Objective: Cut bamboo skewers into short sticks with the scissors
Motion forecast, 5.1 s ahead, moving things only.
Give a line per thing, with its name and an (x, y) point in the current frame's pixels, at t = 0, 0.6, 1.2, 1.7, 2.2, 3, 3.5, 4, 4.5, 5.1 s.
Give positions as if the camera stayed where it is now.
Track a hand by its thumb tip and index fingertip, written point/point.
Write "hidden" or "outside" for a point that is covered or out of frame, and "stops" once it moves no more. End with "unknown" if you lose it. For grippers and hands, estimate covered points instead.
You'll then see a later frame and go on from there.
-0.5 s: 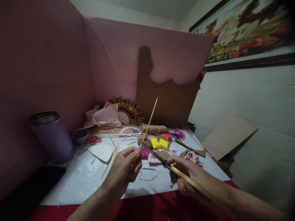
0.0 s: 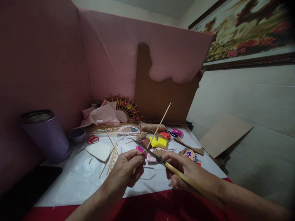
large gold-handled scissors: (171, 168) (170, 171) (170, 177) (169, 178) (167, 175) (164, 178) (166, 176) stops
bunch of bamboo skewers: (147, 147) (147, 149) (148, 152) (147, 151) (143, 147) (141, 150) stops
left hand: (146, 154)/(143, 164) (146, 155)/(141, 166) (147, 165)/(139, 171) (144, 160)/(137, 172) (141, 154)/(139, 167) (140, 155)/(133, 164) (142, 154)/(138, 161) (140, 154)/(134, 164) (142, 155)/(140, 161) (141, 162)/(132, 166)
right hand: (165, 180)/(164, 168) (162, 182)/(162, 172) (166, 194)/(163, 178) (160, 192)/(163, 177) (157, 187)/(162, 175) (155, 192)/(160, 177) (161, 189)/(164, 174) (156, 193)/(160, 174) (159, 190)/(162, 173) (159, 195)/(162, 174)

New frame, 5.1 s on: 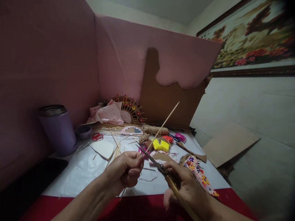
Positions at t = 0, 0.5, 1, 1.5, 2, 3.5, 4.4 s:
large gold-handled scissors: (169, 178) (145, 178) (147, 174) stops
bunch of bamboo skewers: (147, 151) (130, 135) (145, 146) (145, 153) (145, 154) (143, 153) (136, 165)
left hand: (145, 161)/(136, 165) (133, 139)/(129, 145) (140, 152)/(139, 161) (141, 156)/(140, 160) (141, 156)/(139, 163) (145, 152)/(139, 160) (142, 151)/(142, 154)
right hand: (161, 196)/(164, 176) (149, 181)/(144, 172) (151, 152)/(147, 149) (151, 152)/(147, 146) (151, 153)/(150, 154) (151, 153)/(151, 160) (141, 191)/(137, 187)

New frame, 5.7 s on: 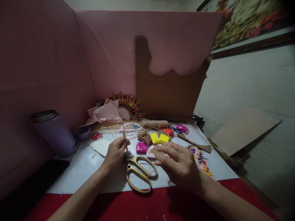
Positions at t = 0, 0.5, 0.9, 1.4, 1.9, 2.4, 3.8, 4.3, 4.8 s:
large gold-handled scissors: (136, 169) (136, 169) (136, 169) (136, 169) (136, 169) (136, 169) (175, 158) (170, 157) (159, 154)
bunch of bamboo skewers: (125, 140) (128, 139) (127, 138) (141, 147) (143, 153) (138, 153) (117, 152) (123, 148) (131, 142)
left hand: (131, 141)/(130, 145) (133, 142)/(132, 147) (132, 142)/(131, 148) (146, 144)/(147, 152) (149, 150)/(149, 159) (137, 142)/(141, 146) (119, 135)/(120, 142) (129, 140)/(128, 151) (132, 143)/(130, 156)
right hand: (157, 162)/(154, 155) (156, 163)/(152, 158) (156, 163)/(153, 158) (154, 153)/(152, 170) (149, 170)/(151, 181) (145, 172)/(148, 186) (173, 165)/(167, 151) (164, 170)/(167, 161) (155, 175)/(157, 158)

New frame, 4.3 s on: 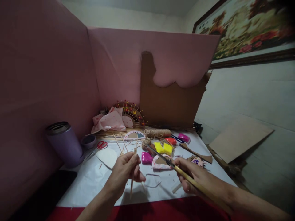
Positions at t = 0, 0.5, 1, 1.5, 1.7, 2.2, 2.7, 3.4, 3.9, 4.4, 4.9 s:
large gold-handled scissors: (181, 172) (171, 169) (168, 168) (166, 188) (162, 181) (151, 183) (152, 181) (152, 181) (144, 172) (144, 172) (153, 182)
bunch of bamboo skewers: (135, 161) (142, 155) (133, 155) (117, 159) (113, 151) (123, 147) (127, 148) (127, 147) (126, 151) (127, 157) (126, 155)
left hand: (141, 154)/(139, 163) (143, 156)/(141, 169) (135, 152)/(134, 163) (116, 148)/(115, 151) (115, 146)/(114, 150) (127, 145)/(126, 155) (130, 147)/(130, 157) (130, 146)/(130, 155) (130, 148)/(129, 154) stops
right hand: (175, 184)/(176, 174) (168, 190)/(166, 171) (165, 187)/(163, 168) (167, 208)/(166, 191) (165, 188)/(163, 186) (153, 183)/(153, 178) (153, 183)/(154, 179) (154, 184)/(154, 181) (139, 177)/(142, 177) (138, 176)/(140, 188) (166, 196)/(156, 186)

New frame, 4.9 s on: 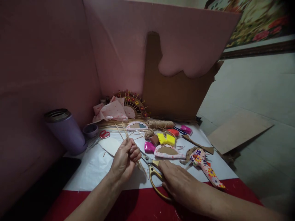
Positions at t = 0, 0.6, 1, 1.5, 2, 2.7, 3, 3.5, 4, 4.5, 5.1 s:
large gold-handled scissors: (156, 169) (183, 165) (177, 166) (176, 164) (175, 164) (175, 168) (175, 169) (176, 169) (174, 166) (171, 170) (171, 169)
bunch of bamboo skewers: (130, 144) (142, 143) (147, 146) (150, 147) (150, 148) (150, 150) (150, 150) (151, 154) (148, 149) stops
left hand: (133, 138)/(132, 144) (144, 143)/(138, 156) (150, 146)/(143, 160) (152, 149)/(147, 161) (151, 149)/(148, 162) (152, 151)/(148, 163) (153, 152)/(148, 164) (153, 158)/(147, 167) (148, 153)/(149, 157) (146, 148)/(142, 159) (146, 153)/(143, 163)
right hand: (169, 183)/(159, 174) (184, 187)/(175, 166) (176, 182)/(171, 167) (176, 180)/(171, 166) (172, 180)/(169, 164) (169, 176)/(169, 172) (170, 179)/(170, 174) (174, 185)/(171, 175) (170, 180)/(167, 171) (166, 191)/(168, 176) (166, 184)/(166, 173)

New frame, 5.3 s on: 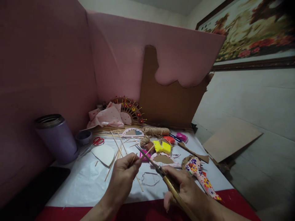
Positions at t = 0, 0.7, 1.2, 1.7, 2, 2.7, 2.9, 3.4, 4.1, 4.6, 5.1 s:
large gold-handled scissors: (166, 180) (176, 183) (177, 188) (157, 181) (147, 176) (153, 178) stops
bunch of bamboo skewers: (142, 157) (145, 169) (147, 178) (114, 146) (136, 154) (147, 161) (147, 160) (148, 165) (147, 164) (144, 162) (148, 167)
left hand: (142, 159)/(136, 170) (146, 181)/(140, 179) (145, 191)/(139, 191) (121, 141)/(118, 148) (138, 150)/(135, 160) (147, 163)/(144, 173) (148, 164)/(144, 173) (144, 166)/(141, 171) (143, 165)/(139, 173) (141, 164)/(137, 171) (150, 167)/(144, 175)
right hand: (161, 200)/(163, 186) (172, 201)/(165, 181) (175, 198)/(163, 173) (162, 185)/(157, 182) (153, 179)/(149, 170) (159, 158)/(153, 155) (160, 159)/(155, 157) (158, 161)/(155, 161) (156, 162)/(154, 164) (152, 163)/(154, 169) (157, 165)/(159, 171)

